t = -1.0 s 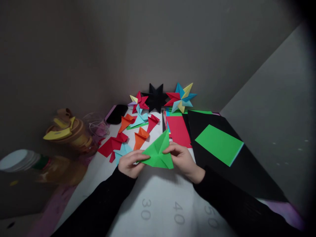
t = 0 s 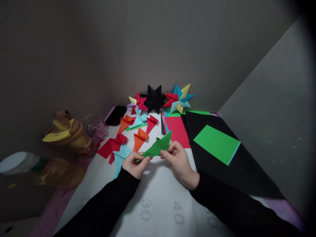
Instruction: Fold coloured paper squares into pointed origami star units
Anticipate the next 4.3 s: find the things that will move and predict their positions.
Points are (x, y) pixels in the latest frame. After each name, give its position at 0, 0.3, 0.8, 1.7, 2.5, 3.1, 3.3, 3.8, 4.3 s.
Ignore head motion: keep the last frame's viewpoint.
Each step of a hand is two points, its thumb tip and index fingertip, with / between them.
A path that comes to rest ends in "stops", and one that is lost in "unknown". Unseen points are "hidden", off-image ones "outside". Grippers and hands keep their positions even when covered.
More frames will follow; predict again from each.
green folded origami paper: (159, 147) (159, 145) (157, 146) (159, 145) (155, 151) (150, 155) stops
left hand: (149, 157)/(142, 161) (147, 157)/(144, 156) (145, 156)/(143, 156) (148, 158)/(144, 159) (156, 166)/(140, 143) (150, 156)/(144, 154) (151, 157)/(145, 154) (152, 157)/(148, 158) (154, 168)/(147, 153)
right hand: (162, 151)/(170, 151) (163, 151)/(169, 149) (167, 149)/(172, 142) (168, 146)/(170, 146) (165, 149)/(173, 148) (159, 157)/(160, 152) (159, 155)/(159, 154) (158, 156)/(158, 155) (157, 159)/(156, 158)

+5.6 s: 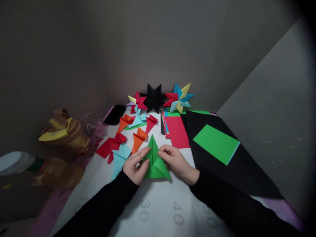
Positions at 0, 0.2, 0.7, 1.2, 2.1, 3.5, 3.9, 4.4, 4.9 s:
green folded origami paper: (155, 161) (155, 162) (154, 164) (155, 155) (169, 169) (165, 173) stops
left hand: (149, 160)/(150, 149) (153, 161)/(151, 148) (151, 161)/(149, 148) (149, 160)/(151, 155) (154, 174)/(159, 167) (154, 174)/(158, 164) (153, 174)/(158, 165) (157, 174)/(158, 164) (158, 174)/(159, 163)
right hand: (158, 152)/(160, 156) (158, 152)/(161, 156) (161, 157)/(158, 157) (164, 154)/(164, 154) (167, 157)/(162, 146) (176, 174)/(164, 170) (175, 175)/(161, 170) (172, 175)/(161, 172) (176, 178)/(162, 166)

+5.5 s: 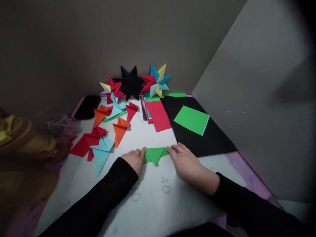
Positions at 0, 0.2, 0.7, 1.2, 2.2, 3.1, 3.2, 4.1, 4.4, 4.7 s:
green folded origami paper: (155, 155) (155, 155) (151, 157) (128, 138) (140, 134) (142, 155) (144, 155) (143, 130) (141, 134) (139, 133)
left hand: (143, 158)/(144, 148) (144, 157)/(146, 148) (144, 157)/(143, 159) (109, 147)/(135, 139) (126, 153)/(125, 144) (120, 165)/(123, 167) (120, 166)/(121, 169) (139, 154)/(131, 143) (137, 150)/(135, 154) (137, 148)/(130, 157)
right hand: (177, 159)/(168, 148) (175, 153)/(169, 143) (162, 147)/(159, 144) (141, 140)/(142, 142) (146, 137)/(142, 139) (142, 156)/(148, 155) (142, 158)/(150, 157) (138, 142)/(143, 145) (135, 145)/(138, 148) (142, 137)/(147, 141)

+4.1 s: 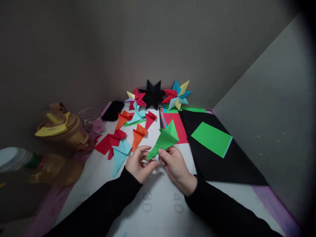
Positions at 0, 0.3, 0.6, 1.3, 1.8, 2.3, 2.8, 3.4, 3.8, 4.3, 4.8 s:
green folded origami paper: (164, 140) (161, 143) (159, 141) (153, 144) (152, 144) (152, 144) (152, 145) (154, 143) (167, 135) (151, 145) (149, 145)
left hand: (157, 162)/(151, 150) (155, 157)/(152, 161) (156, 156)/(148, 163) (154, 155)/(150, 159) (154, 154)/(150, 160) (154, 154)/(151, 159) (153, 154)/(151, 161) (154, 156)/(151, 163) (150, 153)/(149, 160) (153, 155)/(146, 145) (153, 154)/(148, 147)
right hand: (158, 150)/(162, 154) (155, 153)/(157, 156) (162, 146)/(166, 150) (162, 146)/(162, 152) (162, 143)/(164, 149) (153, 152)/(156, 157) (170, 137)/(170, 141) (160, 145)/(163, 151) (174, 134)/(174, 141) (156, 151)/(158, 153) (160, 145)/(160, 150)

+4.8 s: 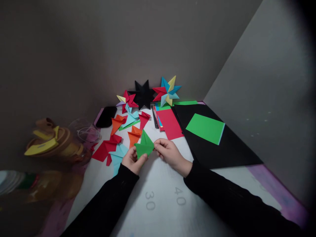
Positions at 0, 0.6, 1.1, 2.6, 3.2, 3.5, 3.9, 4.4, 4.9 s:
green folded origami paper: (144, 145) (142, 146) (149, 158) (148, 153) (143, 159) (143, 161) (145, 164) stops
left hand: (149, 154)/(143, 148) (146, 153)/(143, 149) (134, 146)/(144, 147) (142, 148)/(143, 150) (140, 149)/(139, 153) (143, 152)/(142, 156) (148, 158)/(146, 160) stops
right hand: (154, 144)/(155, 149) (153, 146)/(151, 148) (154, 148)/(157, 153) (154, 150)/(151, 142) (150, 163)/(145, 149) (153, 151)/(149, 151) (150, 160)/(151, 158) stops

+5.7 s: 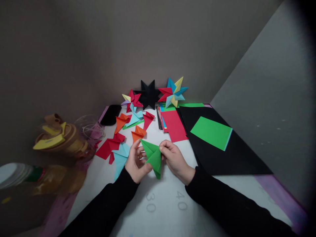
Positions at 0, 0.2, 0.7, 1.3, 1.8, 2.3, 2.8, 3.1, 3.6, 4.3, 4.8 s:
green folded origami paper: (154, 156) (150, 155) (150, 155) (149, 152) (148, 151) (144, 148) (134, 143) (141, 146) (142, 145) (145, 142) (141, 146)
left hand: (151, 163)/(141, 141) (151, 156)/(139, 143) (152, 156)/(143, 148) (153, 155)/(147, 151) (153, 155)/(148, 152) (148, 152)/(142, 153) (138, 146)/(134, 146) (144, 149)/(140, 148) (146, 152)/(140, 151) (154, 157)/(150, 159) (151, 155)/(148, 163)
right hand: (160, 148)/(161, 151) (157, 149)/(158, 153) (155, 152)/(158, 156) (155, 151)/(158, 156) (154, 152)/(157, 158) (150, 159)/(154, 163) (151, 157)/(153, 161) (153, 155)/(150, 154) (150, 159)/(151, 164) (153, 154)/(157, 159) (151, 160)/(156, 163)

